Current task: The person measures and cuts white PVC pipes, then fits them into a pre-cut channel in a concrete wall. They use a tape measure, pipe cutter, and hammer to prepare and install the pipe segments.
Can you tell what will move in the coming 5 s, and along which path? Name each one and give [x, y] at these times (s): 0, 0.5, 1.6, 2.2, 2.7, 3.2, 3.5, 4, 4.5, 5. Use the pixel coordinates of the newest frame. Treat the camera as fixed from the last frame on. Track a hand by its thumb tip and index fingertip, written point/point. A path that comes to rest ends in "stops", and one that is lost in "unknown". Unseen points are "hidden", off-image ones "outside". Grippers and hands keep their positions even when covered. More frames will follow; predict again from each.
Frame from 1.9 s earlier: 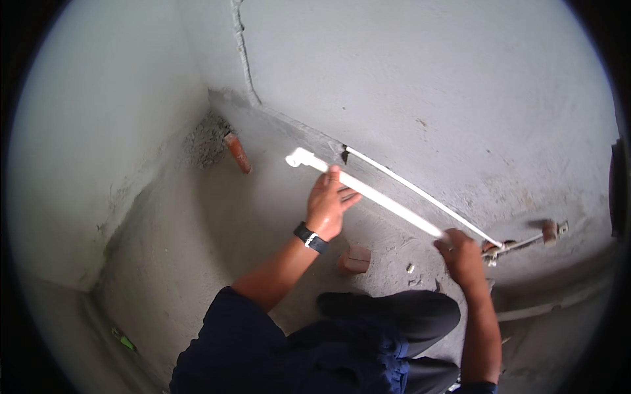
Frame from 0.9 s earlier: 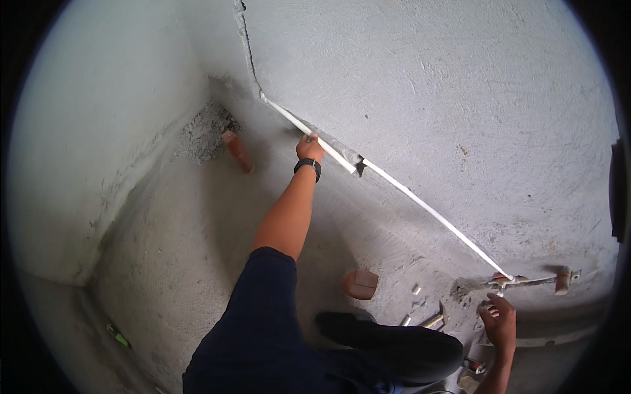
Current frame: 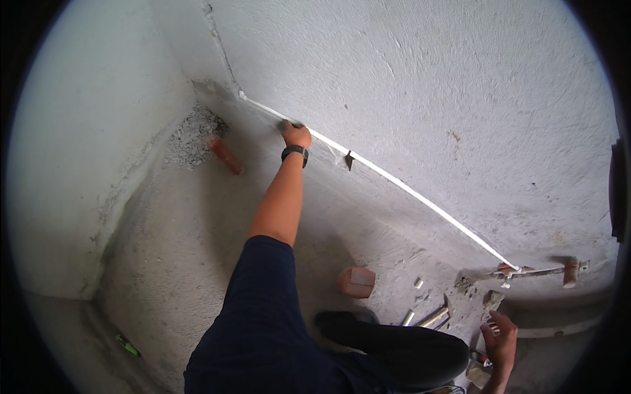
green tape measure: hidden hidden hidden hidden outside outside outside [503, 377] hidden hidden
left hand: [298, 126]/[285, 120] [298, 123]/[290, 120] [299, 129]/[289, 121] [293, 136]/[285, 131] [276, 272]/[282, 261] [338, 263]/[333, 258] [474, 304]/[483, 296] [489, 370]/[479, 376] outside [111, 183]/[117, 181]
right hand: [485, 330]/[492, 315] [487, 335]/[492, 321] [494, 346]/[500, 334] [496, 385]/[503, 381] outside outside outside [484, 374]/[497, 360] unknown

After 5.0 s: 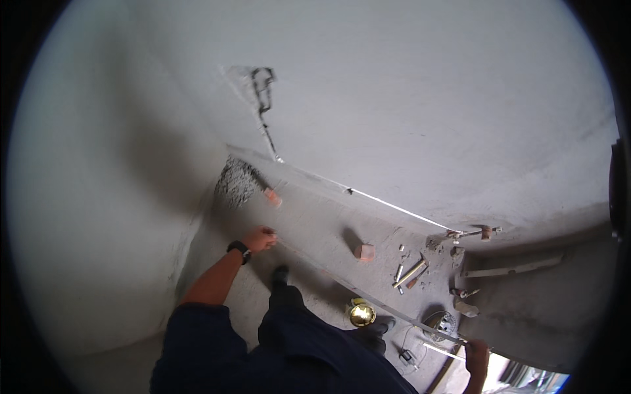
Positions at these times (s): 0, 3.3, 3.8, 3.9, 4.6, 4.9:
green tape measure: [469, 345] hidden hidden hidden [272, 5] [271, 5]
left hand: [274, 237]/[274, 235] [288, 162]/[287, 160] [292, 165]/[291, 165] [292, 166]/[290, 166] [289, 160]/[289, 159] [289, 160]/[289, 159]

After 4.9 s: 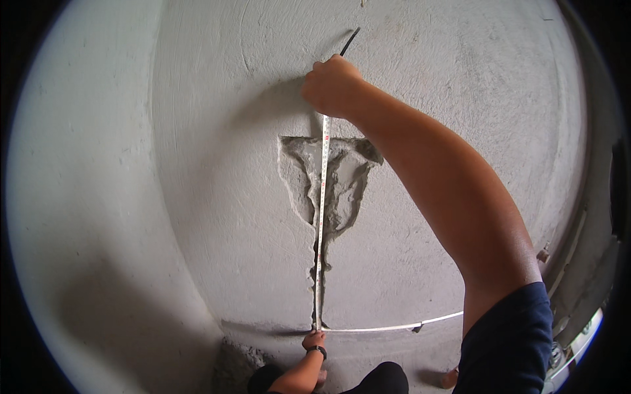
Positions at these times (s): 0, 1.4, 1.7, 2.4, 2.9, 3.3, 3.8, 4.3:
short white PVC pipe with elbow fitting: [370, 330] [370, 330] [370, 330] [370, 330] [370, 330] [350, 368] [433, 391] [533, 326]
green tape measure: [325, 91] [327, 88] [393, 125] [523, 242] outside hidden hidden hidden
left hand: [319, 329]/[317, 328] [319, 328]/[318, 329] [321, 335]/[317, 336] [304, 347]/[303, 345] [374, 392]/[378, 389] [342, 371]/[340, 366] [421, 388]/[424, 383] [536, 322]/[529, 323]
right hand: [321, 101]/[327, 100] [325, 100]/[324, 98] [322, 102]/[323, 101] [543, 245]/[542, 244] unknown

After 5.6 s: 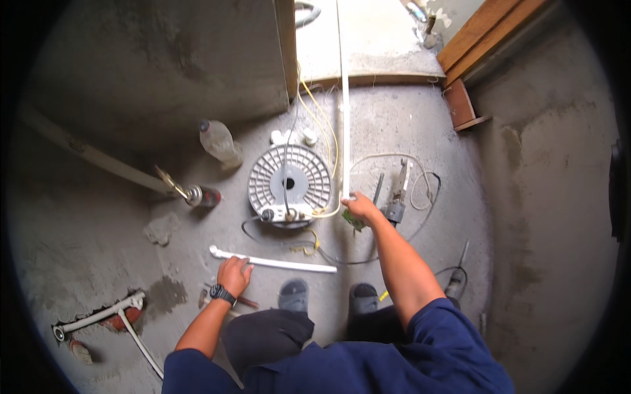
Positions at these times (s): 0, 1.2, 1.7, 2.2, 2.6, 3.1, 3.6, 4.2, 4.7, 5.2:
short white PVC pipe with elbow fitting: [273, 263] [256, 261] stops
green tape measure: [353, 219] [359, 226] [322, 356] hidden hidden outside [235, 389] [236, 308] [235, 299] [228, 285]
long white PVC pipe: [345, 103] [356, 92] [390, 139] [233, 375] outside outside [198, 367] [222, 345] [225, 341] [221, 334]
left hand: [251, 268]/[248, 260] [464, 158]/[449, 137] [469, 229]/[457, 203] unknown
right hand: [341, 199]/[348, 196] [426, 193]/[422, 195] [404, 236]/[388, 241] unknown

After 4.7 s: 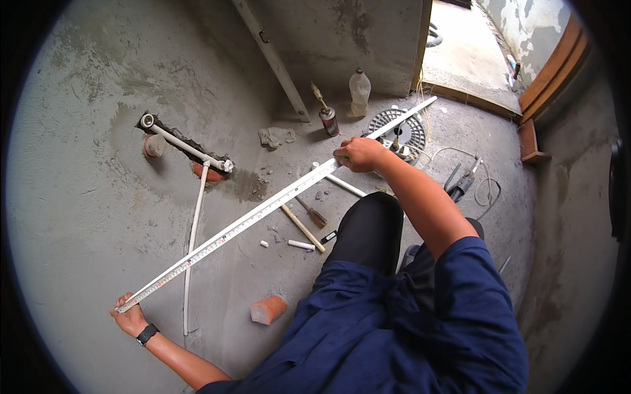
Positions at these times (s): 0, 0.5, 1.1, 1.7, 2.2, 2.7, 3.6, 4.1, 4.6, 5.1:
green tape measure: [344, 157] [339, 154] [376, 148] [397, 162] [387, 163] [307, 231] [405, 296] [425, 307] [425, 307] hidden
long white PVC pipe: [330, 164] [329, 161] [359, 151] [362, 159] [360, 162] [290, 163] [245, 138] [278, 149] [323, 153] [412, 103]
yellow pipe cutter: hidden hidden hidden hidden hidden hidden [454, 257] [448, 258] [452, 268] [435, 143]
left hand: [109, 312]/[116, 306] [123, 315]/[127, 308] [203, 219]/[209, 206] [319, 199]/[327, 205] [320, 200]/[328, 207] [283, 177]/[285, 182] [237, 185]/[246, 181] [271, 174]/[275, 172] [317, 169]/[311, 167] [409, 112]/[393, 115]
right hand: [343, 163]/[341, 158] [347, 158]/[345, 158] [387, 151]/[381, 144] [363, 178]/[369, 170] [361, 175]/[370, 170] [315, 221]/[325, 206] [440, 284]/[448, 282] [430, 270]/[438, 267] [453, 249]/[451, 252] [433, 168]/[437, 149]

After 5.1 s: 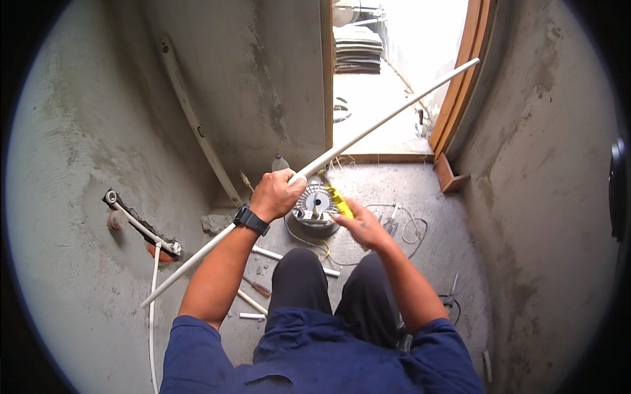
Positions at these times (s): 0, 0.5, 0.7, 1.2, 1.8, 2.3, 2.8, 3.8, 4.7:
long white PVC pipe: [306, 172] [279, 187] [274, 191] [273, 187] [296, 192] [283, 181] [330, 168] [320, 188] [353, 236]
yellow pipe cutter: [338, 200] [290, 208] [284, 212] [281, 213] [312, 217] [297, 206] [339, 202] [413, 214] hidden
left hand: [303, 179]/[294, 185] [266, 200]/[265, 200] [263, 205]/[256, 206] [271, 196]/[264, 193] [306, 199]/[292, 191] [283, 185]/[274, 185] [333, 174]/[329, 175] [287, 192]/[274, 210] [263, 276]/[253, 277]
right hand: [334, 217]/[337, 203] [286, 229]/[288, 202] [279, 233]/[280, 213] [278, 236]/[284, 224] [306, 241]/[317, 232] [295, 228]/[308, 227] [339, 224]/[353, 227] [407, 234]/[421, 240] [421, 312]/[435, 310]

